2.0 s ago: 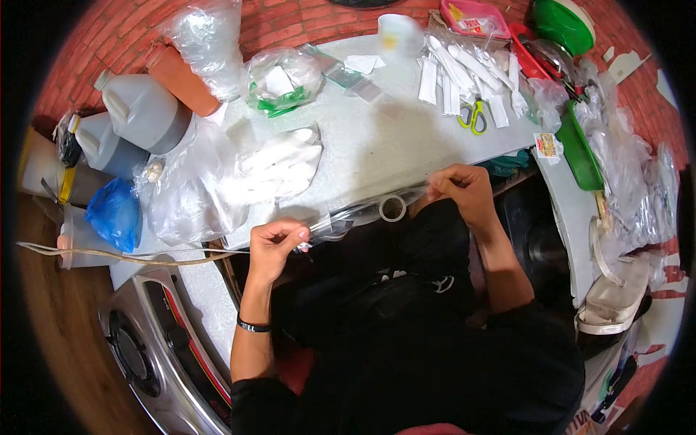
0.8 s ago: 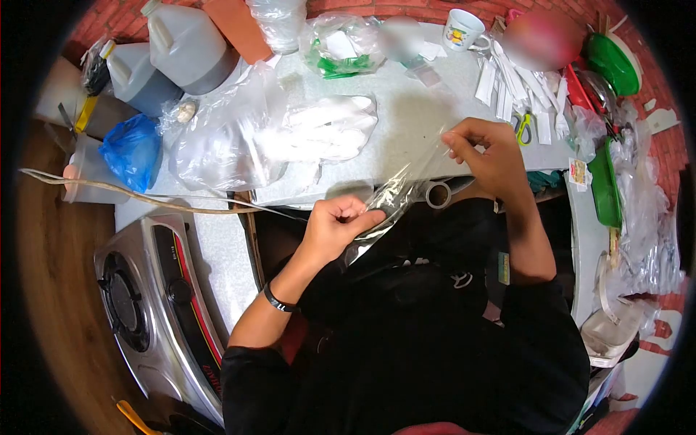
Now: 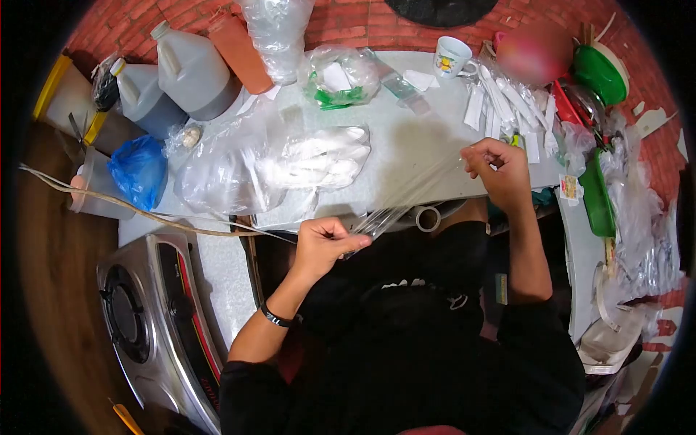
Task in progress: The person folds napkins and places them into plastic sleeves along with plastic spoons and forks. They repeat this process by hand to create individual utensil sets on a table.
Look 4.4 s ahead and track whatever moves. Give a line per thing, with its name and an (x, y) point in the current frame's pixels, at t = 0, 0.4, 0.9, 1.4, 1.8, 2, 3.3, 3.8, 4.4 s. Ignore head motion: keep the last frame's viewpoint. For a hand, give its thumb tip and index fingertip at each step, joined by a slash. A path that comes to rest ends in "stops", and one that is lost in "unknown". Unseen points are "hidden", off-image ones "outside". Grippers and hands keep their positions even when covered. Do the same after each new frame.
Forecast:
clear plastic sleeve: (409, 196) (428, 200) (370, 230) (351, 217) (350, 214) (354, 213) hidden hidden hidden
white paper napkin: (336, 77) (336, 77) (336, 77) (336, 77) (338, 79) (334, 78) (377, 224) (403, 251) (400, 242)
left hand: (362, 233)/(350, 243) (356, 247)/(359, 196) (359, 225)/(364, 226) (344, 209)/(349, 210) (342, 207)/(346, 206) (344, 207)/(348, 205) (342, 255)/(378, 216) (374, 251)/(394, 244) (377, 253)/(381, 238)
right hand: (465, 153)/(464, 156) (454, 180)/(457, 183) (373, 227)/(379, 222) (354, 147)/(354, 135) (352, 90)/(340, 79) (350, 92)/(343, 84) (404, 204)/(366, 194) (434, 231)/(402, 216) (428, 231)/(419, 223)

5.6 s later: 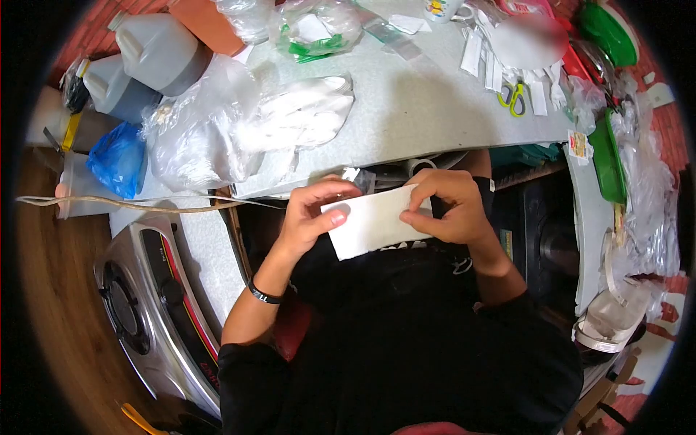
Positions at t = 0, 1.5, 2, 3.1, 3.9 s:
clear plastic sleeve: (361, 181) (369, 243) (368, 267) (367, 227) (367, 209)
white paper napkin: (376, 221) (380, 172) (377, 185) (369, 189) (374, 177)
left hand: (350, 207)/(357, 194) (369, 212)/(362, 170) (370, 217)/(375, 191) (343, 211)/(348, 191) (346, 193)/(342, 184)
right hand: (407, 214)/(417, 202) (388, 144)/(397, 144) (389, 160)/(400, 166) (406, 208)/(401, 196) (408, 189)/(414, 179)

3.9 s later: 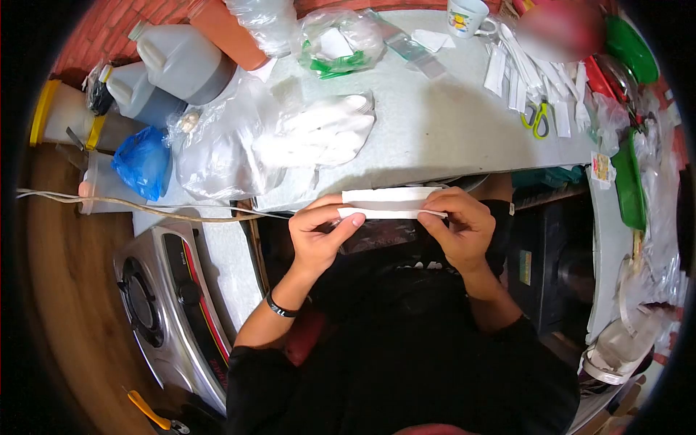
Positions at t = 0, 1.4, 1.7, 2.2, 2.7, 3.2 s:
clear plastic sleeve: (381, 234) (387, 260) (385, 223) (387, 245) (384, 254) (385, 254)
white paper napkin: (389, 203) (414, 228) (424, 222) (415, 235) (411, 238) (407, 238)
left hand: (361, 217)/(358, 208) (368, 237)/(371, 224) (376, 241)/(378, 233) (379, 243)/(382, 233) (383, 247)/(386, 236) (389, 251)/(394, 240)
right hand: (422, 217)/(428, 208) (414, 233)/(419, 223) (423, 223)/(430, 214) (423, 238)/(422, 226) (416, 240)/(415, 229) (415, 238)/(413, 230)

